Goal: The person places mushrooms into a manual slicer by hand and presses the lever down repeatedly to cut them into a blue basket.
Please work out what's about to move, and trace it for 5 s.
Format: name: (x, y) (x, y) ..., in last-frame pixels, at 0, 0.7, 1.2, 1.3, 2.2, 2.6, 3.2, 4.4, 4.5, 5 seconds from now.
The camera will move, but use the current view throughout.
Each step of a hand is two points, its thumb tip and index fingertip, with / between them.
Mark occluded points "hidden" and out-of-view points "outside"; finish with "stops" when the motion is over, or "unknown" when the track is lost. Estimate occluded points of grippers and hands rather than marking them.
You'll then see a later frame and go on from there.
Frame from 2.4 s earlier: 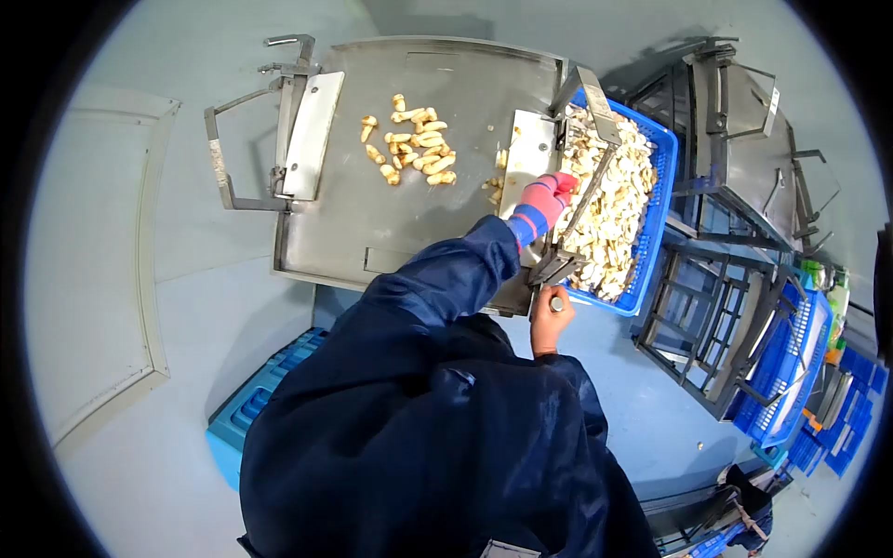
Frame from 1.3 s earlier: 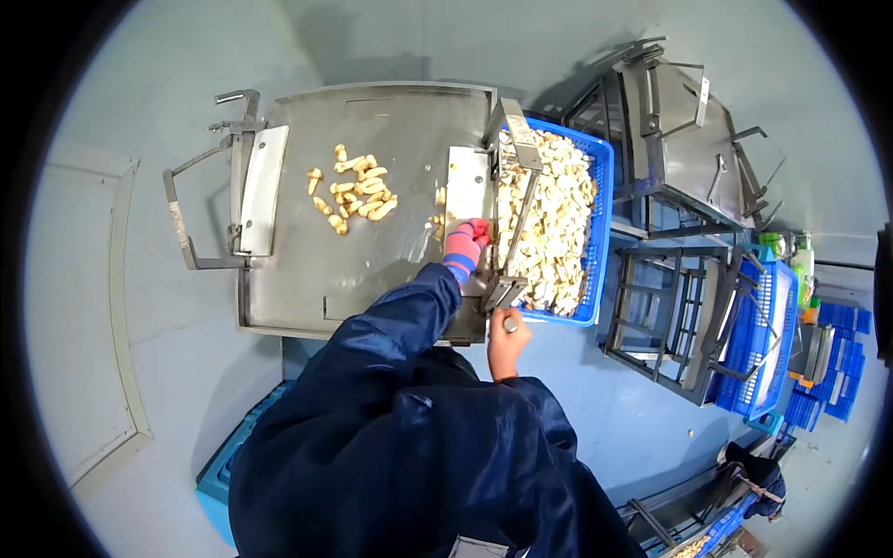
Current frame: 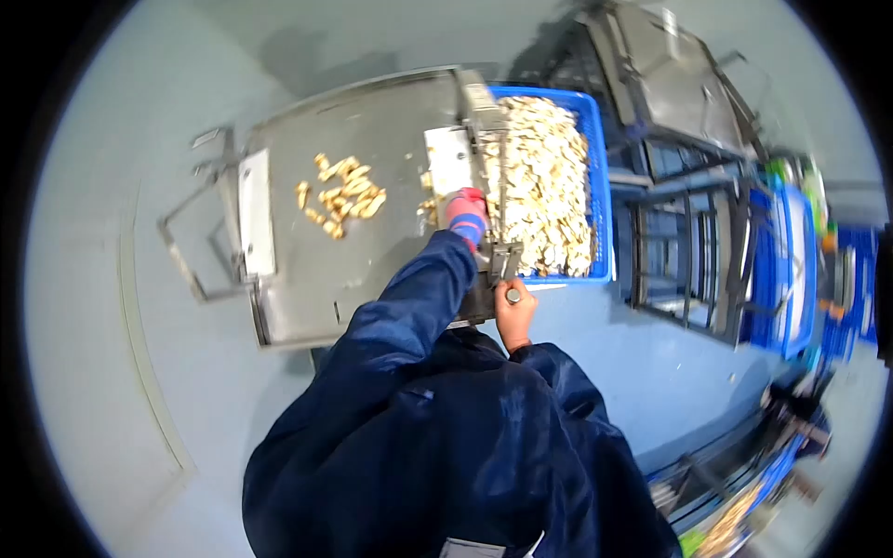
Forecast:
plump cream mushroom: hidden hidden hidden hidden (414, 229) (414, 229) (414, 229) (478, 209) stops
left hand: (477, 201)/(480, 194) (354, 193)/(343, 180) (439, 230)/(427, 201) (438, 227)/(427, 198) (476, 207)/(475, 194) (480, 206)/(479, 193) (480, 203)/(477, 192) (476, 215)/(475, 202) stops

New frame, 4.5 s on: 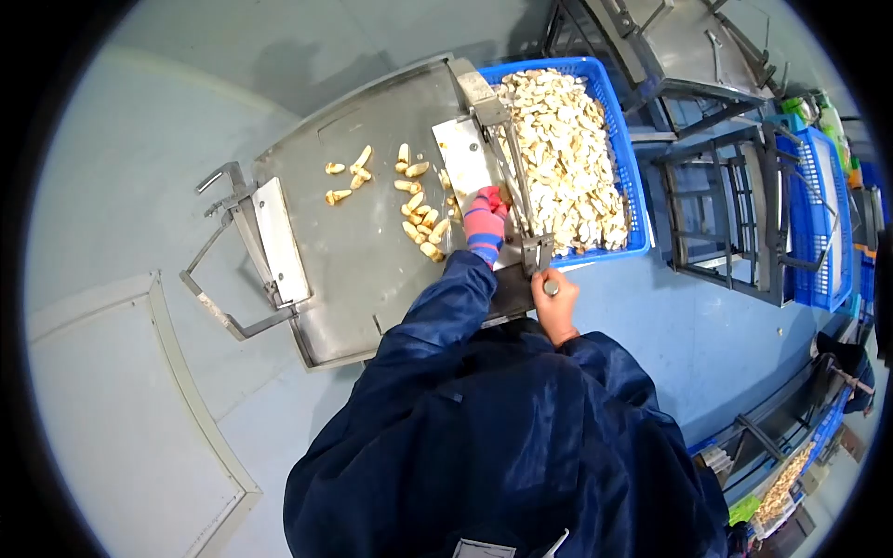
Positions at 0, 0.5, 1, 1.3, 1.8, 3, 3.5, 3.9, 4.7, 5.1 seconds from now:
left hand: (499, 206)/(496, 191) (502, 206)/(502, 194) (504, 203)/(497, 187) (506, 195)/(502, 188) (501, 196)/(499, 186) (420, 218)/(414, 209) (498, 198)/(493, 191) (497, 199)/(492, 183) stops

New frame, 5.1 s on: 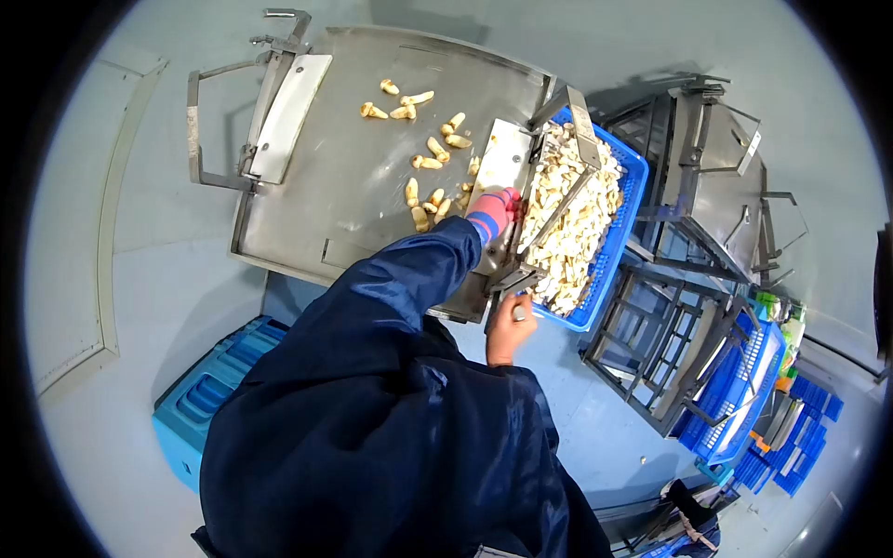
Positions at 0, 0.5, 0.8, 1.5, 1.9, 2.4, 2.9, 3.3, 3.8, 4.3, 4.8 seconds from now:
small brown-capped mushroom: (427, 162) (427, 162) (427, 162) (512, 218) (517, 213) (518, 211) hidden hidden hidden hidden hidden
slim cream mushroom: (442, 209) (442, 209) (442, 209) (442, 209) (442, 209) (442, 209) (442, 209) (451, 207) (512, 216) stops
left hand: (511, 215)/(518, 200) (517, 213)/(519, 201) (476, 178)/(478, 167) (505, 218)/(511, 203) (505, 216)/(513, 201) (509, 217)/(518, 202) (531, 210)/(530, 201) (448, 221)/(451, 210) (505, 227)/(510, 205) stops

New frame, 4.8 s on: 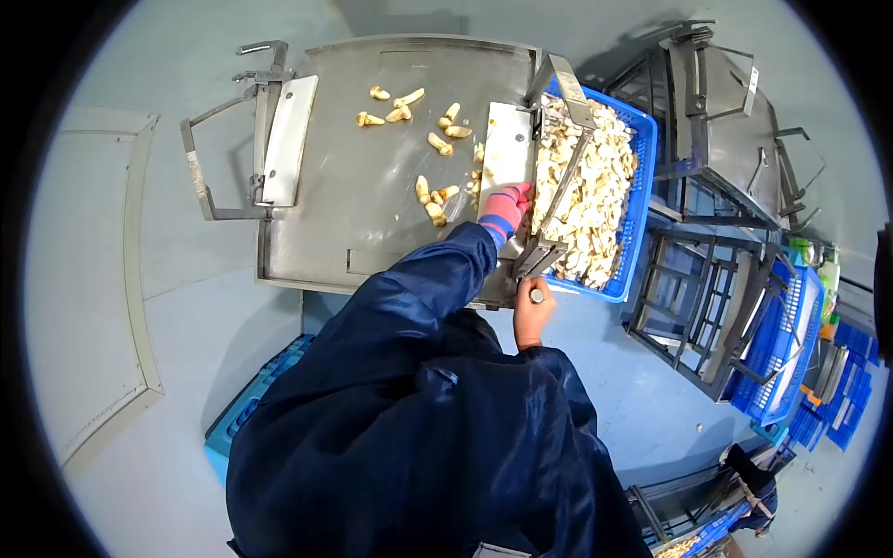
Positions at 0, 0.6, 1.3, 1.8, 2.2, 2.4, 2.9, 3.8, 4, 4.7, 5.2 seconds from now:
metal slicer lever handle: (536, 293) (542, 291) (540, 292) (550, 286) (542, 290) (536, 294) (547, 288) (539, 294) (540, 293) (553, 283) (536, 294)
long cream mushroom: (440, 144) (440, 144) (433, 137) (523, 194) (524, 190) (526, 191) (530, 196) hidden hidden hidden hidden
cream mushroom: (423, 188) (423, 188) (423, 188) (423, 188) (423, 188) (423, 188) (423, 188) (423, 188) (423, 188) (527, 190) (526, 194)
left hand: (521, 204)/(529, 186) (523, 199)/(529, 190) (445, 156)/(446, 146) (519, 202)/(524, 180) (520, 200)/(525, 178) (519, 203)/(525, 180) (525, 205)/(528, 185) (527, 195)/(528, 184) (502, 182)/(495, 166) (522, 194)/(521, 183) (519, 191)/(521, 185)

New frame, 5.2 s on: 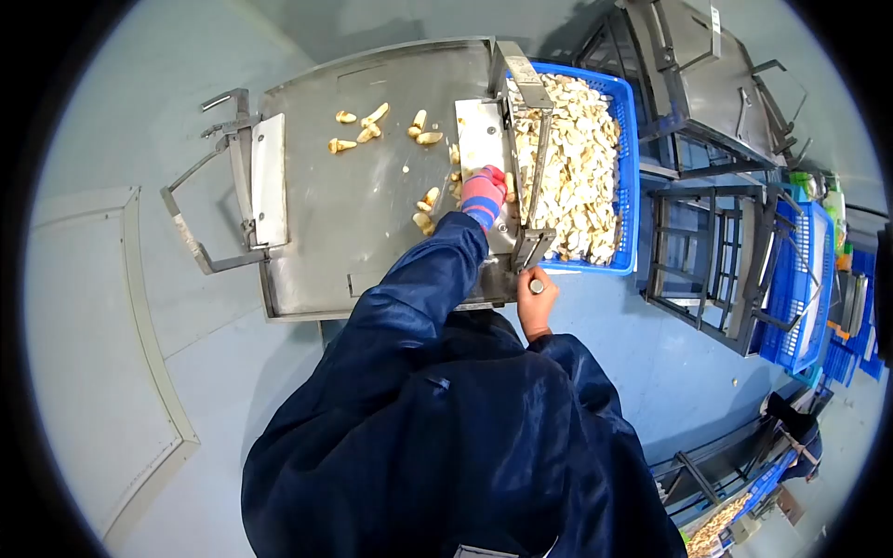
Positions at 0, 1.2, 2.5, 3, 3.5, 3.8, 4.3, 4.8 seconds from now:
orange-capped mushroom: (428, 199) (428, 199) (510, 193) (514, 191) (514, 192) (518, 189) hidden hidden
left hand: (501, 183)/(502, 177) (508, 192)/(508, 182) (505, 197)/(504, 180) (507, 195)/(506, 177) (509, 196)/(513, 176) (508, 193)/(513, 179) (503, 191)/(504, 177) (433, 140)/(433, 132)

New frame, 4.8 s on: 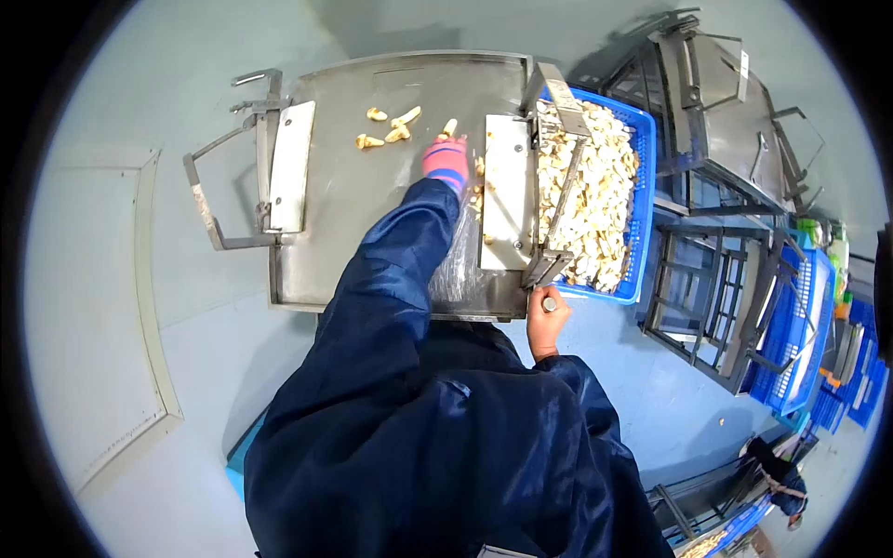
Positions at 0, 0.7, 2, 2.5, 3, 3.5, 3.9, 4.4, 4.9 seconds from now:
metal slicer lever handle: (548, 303) (556, 296) (549, 302) (551, 302) (548, 302) (557, 295) (558, 296) (548, 302) (563, 289)
tapered cream mushroom: (456, 142) (523, 200) (528, 206) hidden hidden hidden hidden hidden hidden
thick brown-capped mushroom: (441, 231) (441, 231) (441, 231) (441, 231) (442, 232) (529, 199) (528, 199) (530, 202) (535, 205)
left hand: (461, 150)/(462, 142) (524, 204)/(521, 201) (529, 210)/(532, 197) (527, 202)/(527, 195) (437, 235)/(448, 223) (525, 203)/(524, 189) (526, 208)/(527, 189) (526, 209)/(529, 193) (530, 208)/(535, 193)
right hand: (538, 288)/(537, 298) (543, 282)/(543, 295) (540, 284)/(541, 297) (541, 286)/(542, 297) (536, 287)/(537, 298) (544, 280)/(545, 293) (547, 280)/(549, 297) (540, 283)/(543, 297) (551, 272)/(553, 291)

